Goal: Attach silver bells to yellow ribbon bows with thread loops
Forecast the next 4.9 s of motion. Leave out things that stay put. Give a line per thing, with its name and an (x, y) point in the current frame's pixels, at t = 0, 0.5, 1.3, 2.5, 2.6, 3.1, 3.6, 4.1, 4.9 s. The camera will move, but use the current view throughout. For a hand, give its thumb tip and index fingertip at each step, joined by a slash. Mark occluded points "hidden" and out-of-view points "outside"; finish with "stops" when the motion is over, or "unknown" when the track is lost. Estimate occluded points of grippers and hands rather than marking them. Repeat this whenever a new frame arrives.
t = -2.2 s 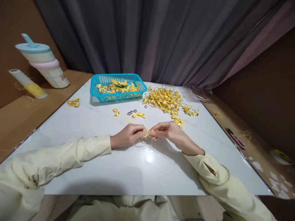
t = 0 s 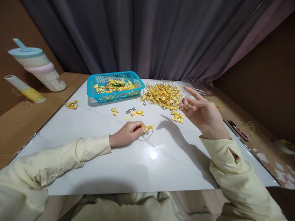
yellow ribbon bow with silver bell and loop: (148, 128) (148, 127) (147, 125) stops
sewing needle with thread: (185, 106) (158, 121) (149, 129) stops
left hand: (146, 128)/(143, 134) (146, 127)/(143, 133) (146, 123)/(142, 130) (145, 122)/(142, 128) stops
right hand: (185, 98)/(183, 87) (159, 122)/(157, 118) (151, 130)/(149, 129) (150, 127)/(149, 131) (150, 127)/(149, 131) (150, 127)/(150, 131) (150, 126)/(150, 131) (150, 128)/(147, 129) (151, 128)/(150, 133)

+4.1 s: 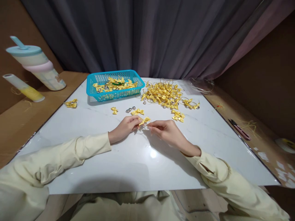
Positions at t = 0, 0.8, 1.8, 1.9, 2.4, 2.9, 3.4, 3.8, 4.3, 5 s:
right hand: (148, 127)/(146, 128) (149, 127)/(149, 132) (149, 129)/(148, 133) (149, 129)/(148, 133) (149, 130)/(149, 134) (149, 129)/(149, 134) (148, 130)/(148, 134) stops

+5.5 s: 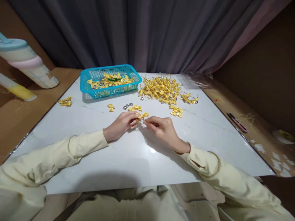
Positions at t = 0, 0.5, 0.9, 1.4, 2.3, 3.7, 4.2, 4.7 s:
yellow ribbon bow with silver bell and loop: (143, 116) (143, 117) (143, 117) (143, 117) (143, 118) (143, 119) (144, 121) (143, 122)
left hand: (141, 116)/(137, 120) (141, 115)/(138, 121) (140, 115)/(136, 121) (141, 115)/(137, 121) (141, 118)/(139, 124) (141, 119)/(138, 126) (142, 121)/(140, 128) (142, 122)/(139, 129)
right hand: (147, 123)/(144, 127) (148, 123)/(145, 127) (148, 123)/(145, 127) (148, 123)/(145, 128) (146, 122)/(144, 128) (144, 128)/(145, 134) stops

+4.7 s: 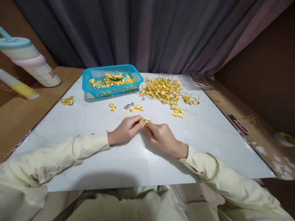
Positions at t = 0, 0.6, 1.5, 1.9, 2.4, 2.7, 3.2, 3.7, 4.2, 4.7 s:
yellow ribbon bow with silver bell and loop: (145, 122) (144, 119) (142, 125) (145, 126) (146, 127) (146, 128) (146, 129) (148, 131) (149, 124) (147, 122)
sewing needle with thread: hidden hidden hidden (147, 122) (164, 115) (172, 109) (188, 93) (173, 90) (162, 102) (160, 119)
left hand: (144, 123)/(141, 129) (144, 121)/(140, 127) (144, 127)/(138, 132) (145, 128)/(141, 132) (145, 129)/(139, 134) (145, 130)/(138, 134) (145, 131)/(137, 134) (146, 133)/(141, 138) (146, 127)/(144, 132) (146, 125)/(143, 130)
right hand: (148, 129)/(147, 133) (146, 126)/(147, 130) (147, 124)/(143, 114) (151, 124)/(149, 116) (166, 116)/(174, 110) (177, 110)/(190, 101) (189, 96)/(206, 84) (181, 84)/(193, 71) (165, 103)/(163, 102) (161, 119)/(161, 123)

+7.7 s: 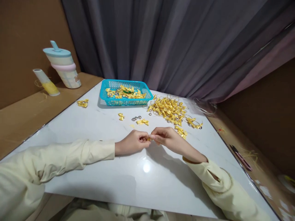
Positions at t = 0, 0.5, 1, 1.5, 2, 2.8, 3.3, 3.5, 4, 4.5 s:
yellow ribbon bow with silver bell and loop: (150, 138) (151, 139) (152, 136) (151, 134) (149, 132) (149, 130) (149, 131) (149, 131) (149, 132) (151, 140)
sewing needle with thread: (153, 135) (152, 134) (156, 133) (153, 136) (151, 140) (147, 139) (149, 138) (149, 137) (151, 137) (153, 134)
left hand: (149, 143)/(146, 145) (150, 144)/(146, 147) (150, 141)/(146, 145) (150, 139)/(147, 142) (149, 135)/(146, 139) (149, 134)/(147, 139) (149, 136)/(146, 140) (148, 135)/(145, 139) (147, 137)/(144, 140) (150, 143)/(143, 147)
right hand: (150, 136)/(152, 141) (151, 132)/(157, 139) (156, 134)/(158, 137) (151, 145)/(155, 149) (150, 142)/(154, 144) (147, 139)/(153, 148) (147, 139)/(151, 148) (147, 140)/(153, 147) (151, 137)/(155, 146) (152, 132)/(156, 139)

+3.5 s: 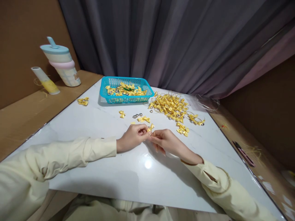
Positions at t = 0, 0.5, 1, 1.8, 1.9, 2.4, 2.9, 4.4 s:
yellow ribbon bow with silver bell and loop: (150, 128) (150, 130) (153, 138) (151, 129) (149, 127) stops
left hand: (150, 132)/(147, 136) (149, 134)/(146, 138) (152, 141)/(145, 144) (150, 133)/(145, 138) (149, 131)/(145, 135) (150, 129)/(147, 133) (153, 130)/(149, 134) (151, 126)/(146, 131)
right hand: (148, 138)/(155, 144) (152, 134)/(157, 143) (153, 129)/(157, 136) (154, 131)/(157, 136) (152, 132)/(156, 138) (149, 137)/(149, 137) (150, 134)/(152, 143) (147, 134)/(151, 128)

